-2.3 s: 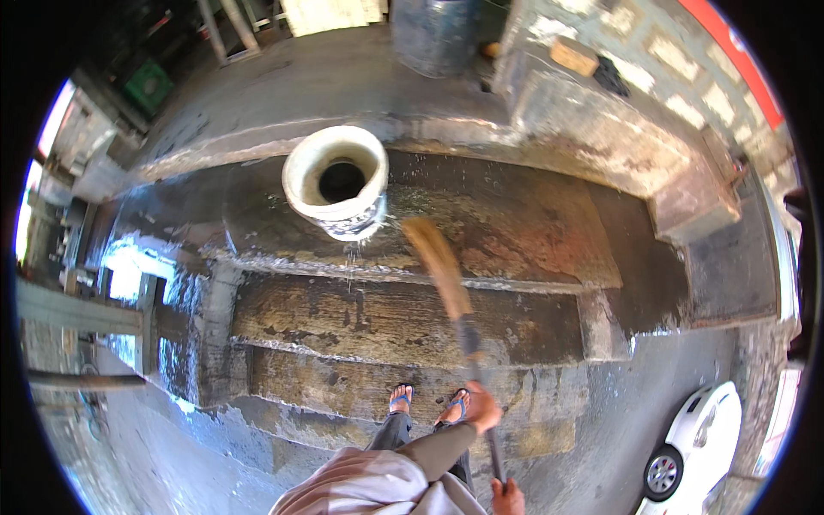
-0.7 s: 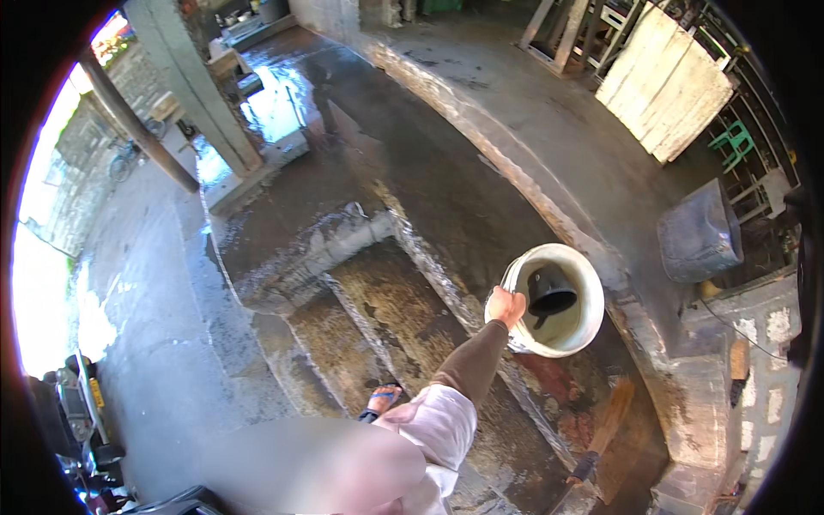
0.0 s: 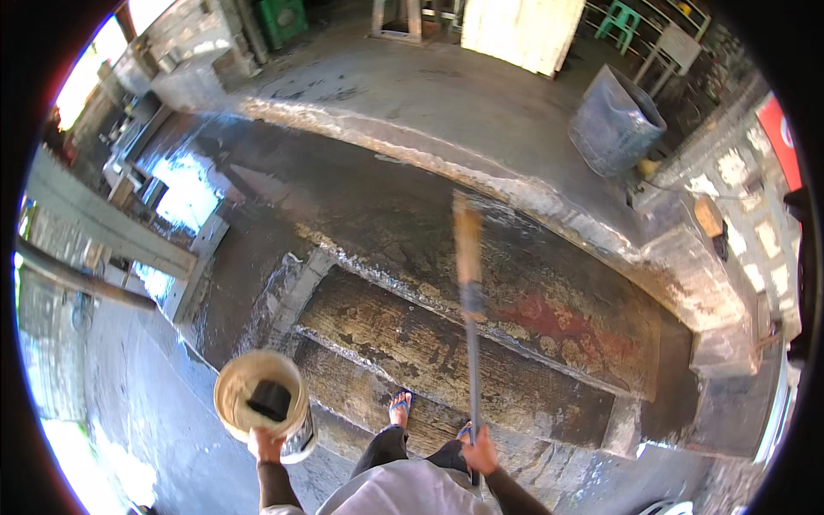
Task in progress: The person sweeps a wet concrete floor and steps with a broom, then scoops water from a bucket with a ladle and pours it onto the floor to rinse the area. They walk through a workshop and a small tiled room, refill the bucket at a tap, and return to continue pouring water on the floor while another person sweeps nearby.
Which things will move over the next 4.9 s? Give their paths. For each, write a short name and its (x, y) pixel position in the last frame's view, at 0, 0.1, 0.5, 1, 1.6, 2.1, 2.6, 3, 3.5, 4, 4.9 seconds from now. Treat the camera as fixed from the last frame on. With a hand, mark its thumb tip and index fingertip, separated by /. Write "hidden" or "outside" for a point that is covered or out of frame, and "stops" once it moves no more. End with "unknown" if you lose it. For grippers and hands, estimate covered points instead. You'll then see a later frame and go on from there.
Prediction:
long-handled stick broom: (471, 315) (426, 288) (367, 265) (309, 366) (338, 280) (269, 381) (400, 331) (382, 384) (433, 401) (472, 462) (504, 512)
white plastic bucket: (265, 404) (264, 425) (289, 480) (343, 510) outside (339, 507) (326, 492) (332, 472) (346, 420) (384, 408) (393, 439)
black plastic ladle: (269, 400) (267, 418) (284, 473) (340, 512) outside (336, 507) (316, 495) (320, 470) (346, 395) (392, 392) (406, 439)
left hand: (260, 426)/(262, 423) (247, 445)/(253, 443) (284, 510)/(289, 503) outside outside outside outside (315, 482)/(319, 483) (335, 415)/(328, 422) (375, 396)/(366, 392) (375, 434)/(371, 431)
right hand: (466, 443)/(480, 429) (439, 413)/(451, 399) (428, 359)/(430, 349) (418, 416)/(420, 407) (410, 358)/(411, 357) (370, 404)/(372, 400) (489, 418)/(492, 416) (490, 446)/(492, 437) (509, 472)/(508, 468) outside outside

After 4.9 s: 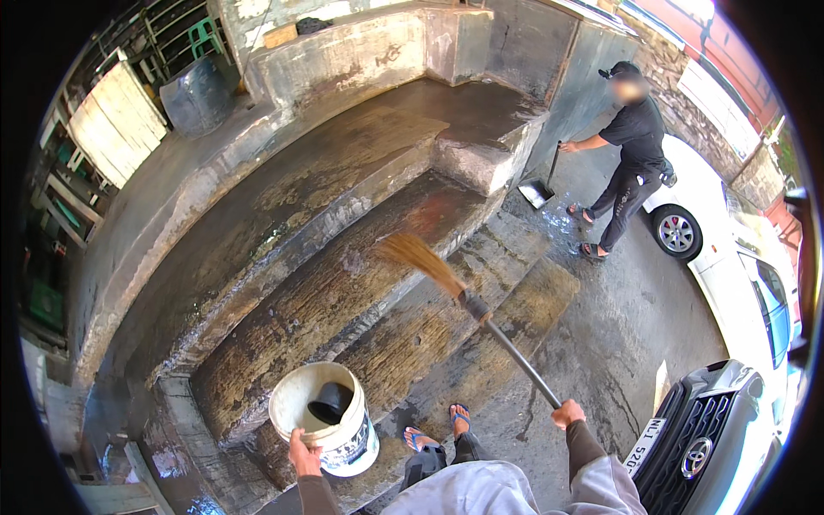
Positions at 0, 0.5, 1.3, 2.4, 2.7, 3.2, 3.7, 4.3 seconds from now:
long-handled stick broom: (491, 327) (474, 342) (462, 338) (622, 290) (614, 295) (499, 230) stops
white plastic bucket: (323, 416) (319, 429) (316, 412) (316, 412) (316, 412) (308, 408) (244, 407) (122, 235)
black plastic ladle: (330, 403) (312, 416) (315, 412) (315, 412) (315, 412) (318, 413) (252, 425) (155, 291)
left hand: (299, 428)/(303, 431) (293, 440)/(296, 441) (413, 410)/(417, 403) (378, 488)/(380, 490) (358, 466)/(358, 466) (347, 433)/(334, 435) (226, 443)/(231, 445) (95, 290)/(101, 288)
right hand: (557, 414)/(557, 415) (513, 448)/(521, 451) (511, 449)/(513, 435) (688, 313)/(692, 302) (684, 289)/(689, 274) (565, 455)/(569, 445) (381, 334)/(383, 326) (165, 288)/(172, 291)

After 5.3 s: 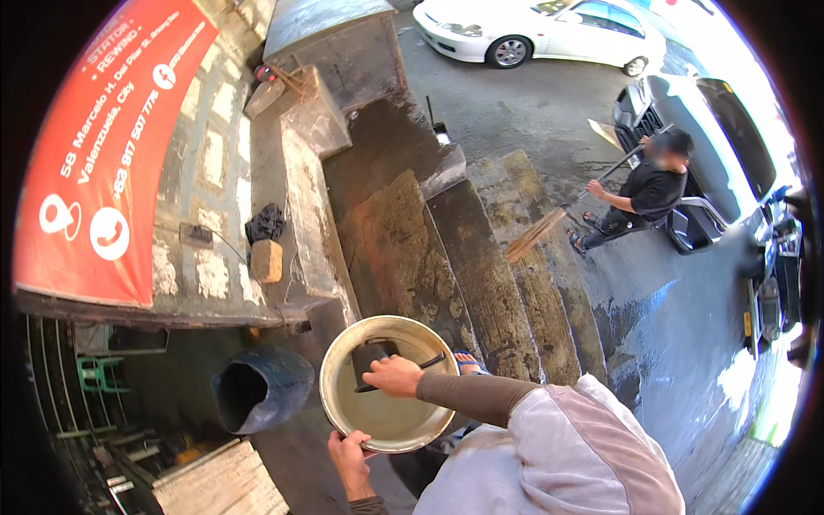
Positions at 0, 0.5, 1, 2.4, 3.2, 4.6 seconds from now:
white plastic bucket: (389, 384) (363, 413) (400, 432) (431, 416) (427, 413) outside
black plastic ladle: (375, 360) (364, 378) (390, 411) (514, 447) (505, 382) (565, 470)
left hand: (363, 434)/(356, 428) (345, 432)/(334, 421) (363, 439)/(354, 425) (400, 425)/(397, 411) (400, 432)/(395, 421) (574, 493)/(576, 478)
right hand: (379, 383)/(375, 378) (396, 393)/(403, 388) (405, 438)/(412, 432) (511, 471)/(507, 474) (497, 398)/(490, 404) (545, 491)/(556, 483)

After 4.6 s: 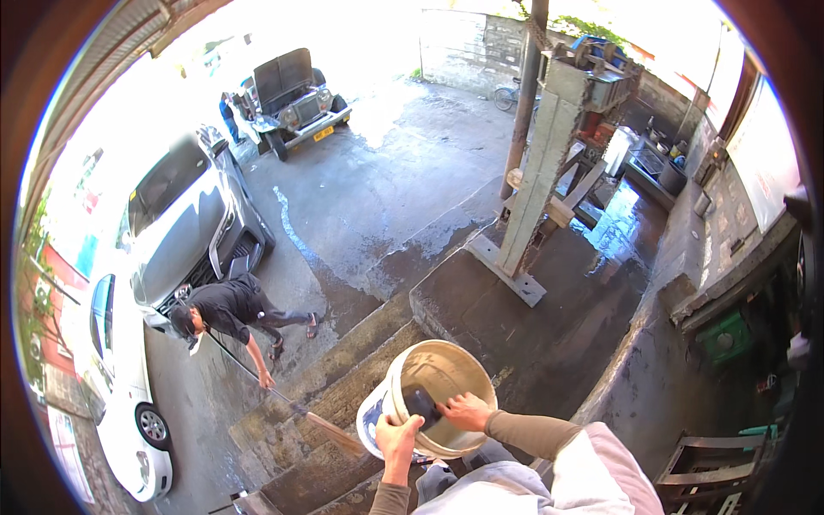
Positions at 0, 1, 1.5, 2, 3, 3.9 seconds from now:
white plastic bucket: (429, 402) (619, 284) (646, 241) (662, 204) (660, 147) (636, 126)
black plastic ladle: (421, 407) (590, 310) (640, 261) (646, 233) (656, 164) (635, 133)
left hand: (418, 418)/(403, 421) (615, 281)/(603, 278) (651, 237)/(637, 237) (661, 197)/(654, 197) (658, 143)/(652, 144) (636, 124)/(630, 126)
right hand: (452, 416)/(441, 405) (595, 333)/(594, 334) (649, 283)/(645, 279) (653, 243)/(651, 247) (668, 172)/(667, 174) (645, 138)/(647, 139)

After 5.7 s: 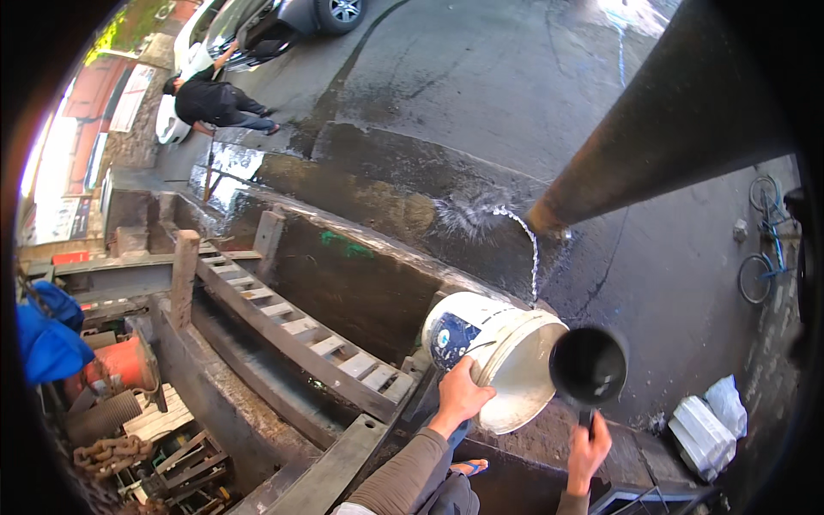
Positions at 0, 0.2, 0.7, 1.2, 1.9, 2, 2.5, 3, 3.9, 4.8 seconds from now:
white plastic bucket: (496, 357) (510, 354) (522, 358) (490, 358) (493, 342) (497, 342) (533, 391) (541, 398) (495, 353) (564, 436)
black plastic ladle: (588, 366) (535, 373) (563, 373) (589, 373) (609, 322) (605, 336) (528, 372) (500, 389) (699, 302) (540, 413)
left hand: (489, 389)/(474, 368) (506, 387)/(492, 366) (512, 396)/(501, 373) (471, 387)/(458, 373) (457, 375)/(448, 362) (463, 375)/(454, 362) (505, 416)/(496, 399) (506, 419)/(500, 401) (455, 374)/(448, 359) (542, 465)/(542, 439)
right hand: (580, 424)/(581, 409) (545, 419)/(551, 400) (517, 392)/(513, 397) (590, 422)/(586, 421) (598, 365)/(594, 364) (592, 386)/(587, 385) (525, 407)/(529, 403) (503, 423)/(498, 423) (664, 312)/(669, 311) (532, 441)/(543, 426)

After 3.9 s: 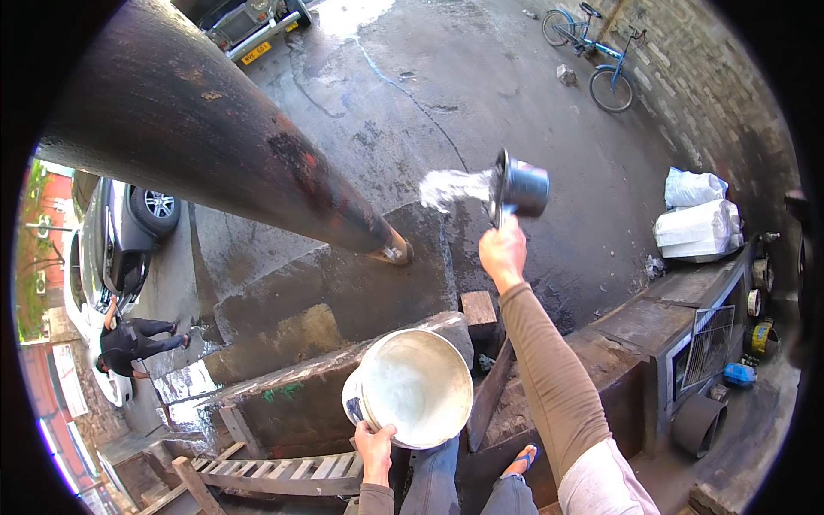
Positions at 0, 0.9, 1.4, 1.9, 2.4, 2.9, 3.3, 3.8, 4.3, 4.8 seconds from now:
white plastic bucket: (409, 389) (504, 405) (517, 404) (438, 395) (417, 399) (456, 397) (516, 414) (527, 415) (442, 391) (434, 393)
black plastic ladle: (520, 188) (493, 396) (504, 414) (570, 349) (536, 169) (530, 338) (491, 406) (495, 420) (563, 376) (592, 395)
left hand: (393, 428)/(381, 421) (507, 441)/(486, 423) (512, 449)/(493, 433) (440, 431)/(422, 428) (412, 438)/(397, 433) (452, 431)/(435, 427) (503, 447)/(484, 436) (507, 457)/(492, 445) (438, 431)/(419, 425) (412, 433)/(399, 425)
right hand: (496, 233)/(503, 226) (511, 419)/(508, 402) (523, 440)/(521, 442) (572, 376)/(570, 383) (538, 192)/(535, 195) (567, 392)/(557, 381) (508, 425)/(503, 410) (514, 447)/(507, 446) (572, 421)/(569, 415) (589, 426)/(588, 422)

